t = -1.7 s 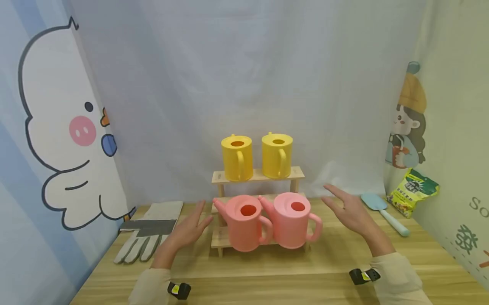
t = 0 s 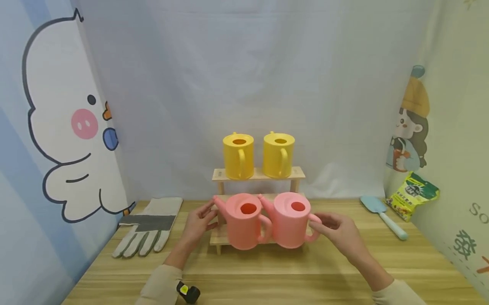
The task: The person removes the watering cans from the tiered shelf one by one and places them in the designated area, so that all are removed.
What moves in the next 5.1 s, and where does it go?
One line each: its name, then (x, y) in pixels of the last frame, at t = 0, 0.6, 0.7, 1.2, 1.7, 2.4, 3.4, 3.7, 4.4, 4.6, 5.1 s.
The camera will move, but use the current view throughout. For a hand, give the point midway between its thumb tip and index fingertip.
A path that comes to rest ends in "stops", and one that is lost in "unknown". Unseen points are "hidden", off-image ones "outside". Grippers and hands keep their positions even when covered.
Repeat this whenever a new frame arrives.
light pink watering can: (291, 220) (291, 220) (291, 220) (290, 221) (290, 220) (294, 220) (344, 189) (343, 193) (319, 197) stops
right hand: (304, 215) (303, 212) (304, 212) (301, 213) (301, 213) (306, 210) (357, 187) (351, 191) (322, 194) (319, 195) (317, 198)

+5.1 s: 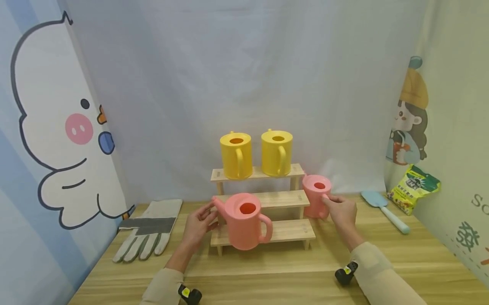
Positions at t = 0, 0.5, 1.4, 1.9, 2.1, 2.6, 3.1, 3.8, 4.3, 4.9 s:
right hand: (317, 195) (319, 195) (328, 189) (309, 185) (298, 188) (275, 203) (261, 212) (256, 216) stops

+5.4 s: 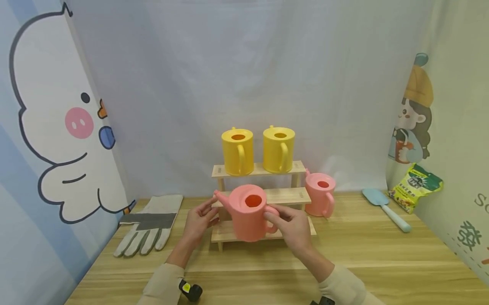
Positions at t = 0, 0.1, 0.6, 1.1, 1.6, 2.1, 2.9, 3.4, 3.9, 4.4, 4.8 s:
coral pink watering can: (248, 213) (250, 211) (281, 186) (325, 166) (365, 164) (367, 176) (351, 197) stops
right hand: (261, 206) (264, 203) (295, 182) (340, 164) (371, 162) (371, 172) (349, 190) (347, 194) stops

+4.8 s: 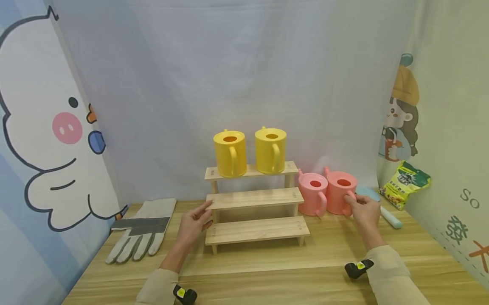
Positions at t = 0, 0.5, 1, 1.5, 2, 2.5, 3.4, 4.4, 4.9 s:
yellow watering can: (270, 151) (270, 151) (270, 151) (270, 151) (270, 151) (270, 151) (270, 152) (272, 153) (282, 151)
right hand: (339, 193) (343, 188) (330, 175) (301, 171) (276, 157) (269, 150) (271, 147) (274, 148) (286, 150)

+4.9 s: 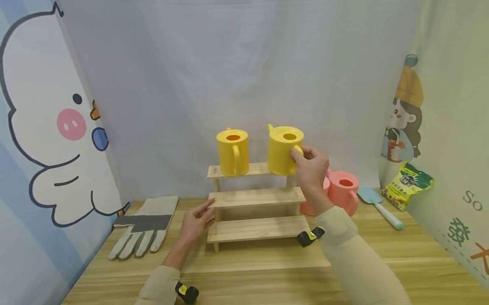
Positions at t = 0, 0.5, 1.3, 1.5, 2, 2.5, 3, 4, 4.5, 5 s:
yellow watering can: (284, 151) (309, 164) (342, 186) (341, 193) (336, 209) (331, 219) stops
right hand: (289, 150) (314, 164) (348, 188) (346, 195) (341, 210) (335, 217) (334, 220) (332, 221) (340, 215) (339, 206)

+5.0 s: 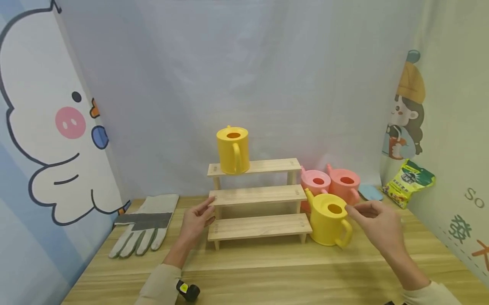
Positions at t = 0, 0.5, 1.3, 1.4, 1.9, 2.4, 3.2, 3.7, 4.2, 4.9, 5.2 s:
yellow watering can: (233, 150) (233, 150) (233, 150) (233, 150) (233, 150) (233, 151) (233, 150) (234, 152) (235, 153) (261, 144) (291, 144)
right hand: (340, 204) (302, 192) (257, 175) (254, 171) (243, 156) (231, 149) (236, 147) (237, 147) (239, 149) (268, 144) (298, 145)

